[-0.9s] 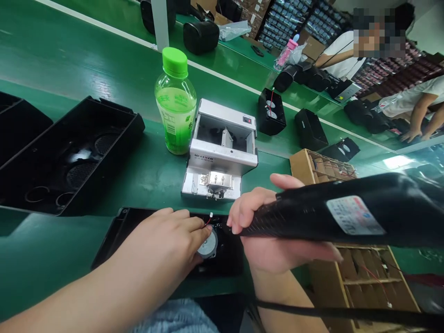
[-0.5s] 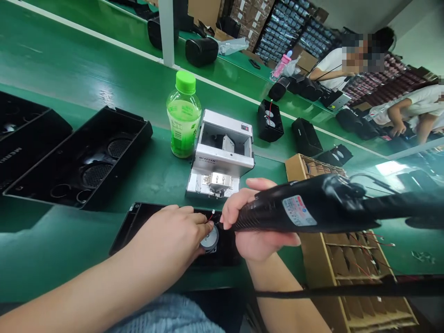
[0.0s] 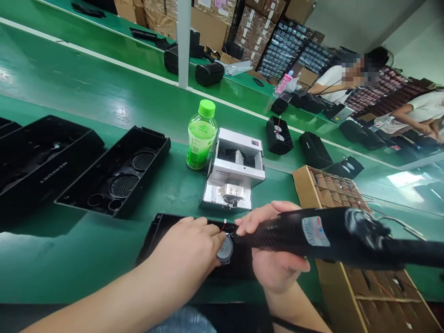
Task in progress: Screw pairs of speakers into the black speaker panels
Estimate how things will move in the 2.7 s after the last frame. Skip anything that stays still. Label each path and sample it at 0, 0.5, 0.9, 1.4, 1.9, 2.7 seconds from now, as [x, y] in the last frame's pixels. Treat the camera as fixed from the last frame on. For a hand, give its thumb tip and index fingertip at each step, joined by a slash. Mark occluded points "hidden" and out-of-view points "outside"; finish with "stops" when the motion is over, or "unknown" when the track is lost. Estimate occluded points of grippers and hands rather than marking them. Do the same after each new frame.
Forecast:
black corded electric screwdriver: [305, 232] [323, 160] [321, 161] [316, 146] [311, 152] [323, 151]
left hand: [216, 257]/[223, 244] [196, 257]/[195, 264] [194, 255]/[196, 259] [226, 239]/[220, 254] [227, 238]/[230, 249] [224, 201]/[223, 206]
right hand: [319, 272]/[278, 206] [411, 170]/[289, 138] [385, 160]/[290, 129] [345, 162]/[279, 146] [341, 168]/[283, 147] [355, 161]/[292, 132]

